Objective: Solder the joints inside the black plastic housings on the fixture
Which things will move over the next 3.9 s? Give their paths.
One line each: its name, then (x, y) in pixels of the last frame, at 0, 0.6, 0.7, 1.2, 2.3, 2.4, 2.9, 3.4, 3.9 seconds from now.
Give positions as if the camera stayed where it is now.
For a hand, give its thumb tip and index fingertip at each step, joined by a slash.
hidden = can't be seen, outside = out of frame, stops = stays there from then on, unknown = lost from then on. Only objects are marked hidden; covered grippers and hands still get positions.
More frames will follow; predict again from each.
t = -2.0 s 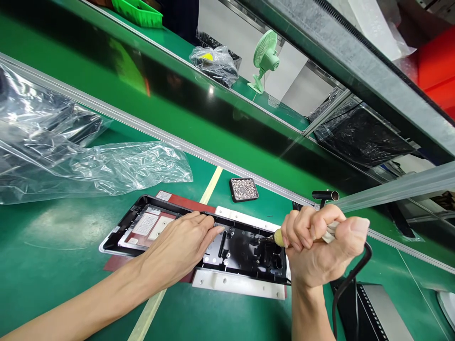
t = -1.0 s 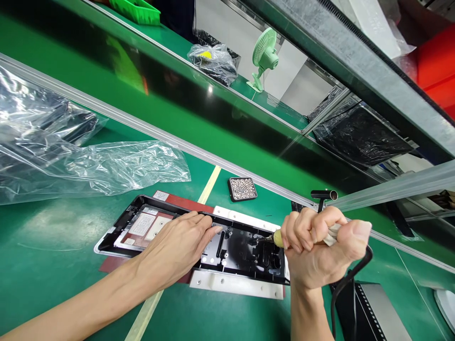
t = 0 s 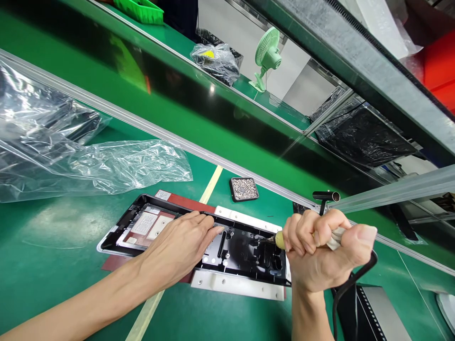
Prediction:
yellow-handled soldering iron with black cord: (300, 239) (300, 239) (301, 240) (301, 239) (301, 241) (303, 242) (302, 242) (329, 253) (274, 267)
left hand: (220, 228)/(208, 238) (220, 228)/(208, 238) (220, 228)/(208, 237) (220, 228)/(207, 239) (219, 230)/(203, 241) (220, 231)/(203, 241) (213, 234)/(202, 239) (215, 233)/(201, 239) (217, 226)/(207, 237)
right hand: (359, 220)/(322, 247) (361, 220)/(322, 248) (361, 220)/(323, 248) (359, 220)/(322, 248) (363, 218)/(321, 246) (364, 218)/(320, 246) (351, 216)/(324, 251) (434, 236)/(379, 274) (352, 230)/(304, 282)

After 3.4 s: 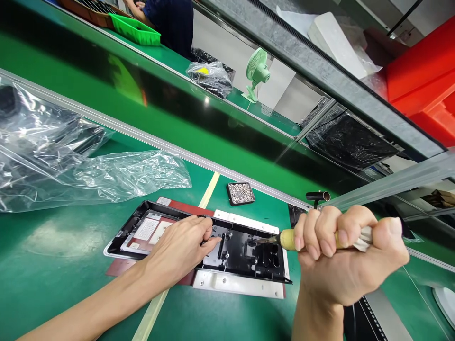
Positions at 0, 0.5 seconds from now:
yellow-handled soldering iron with black cord: (313, 239) (266, 250)
right hand: (388, 216)/(349, 248) (324, 213)/(290, 258)

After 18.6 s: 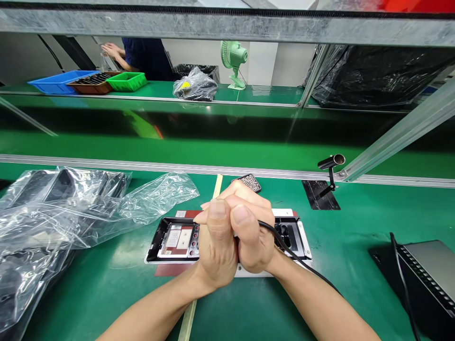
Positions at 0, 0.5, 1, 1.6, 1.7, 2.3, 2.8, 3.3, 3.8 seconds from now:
yellow-handled soldering iron with black cord: (238, 237) (238, 237) (236, 240) (224, 240) (211, 246) (205, 246) (217, 243) (213, 244) (212, 244)
right hand: (233, 211)/(232, 244) (235, 212)/(233, 242) (234, 212)/(200, 229) (225, 219)/(199, 225) (227, 219)/(202, 228) (228, 210)/(218, 244) (236, 213)/(228, 247) (229, 218)/(229, 250) (228, 218)/(227, 254)

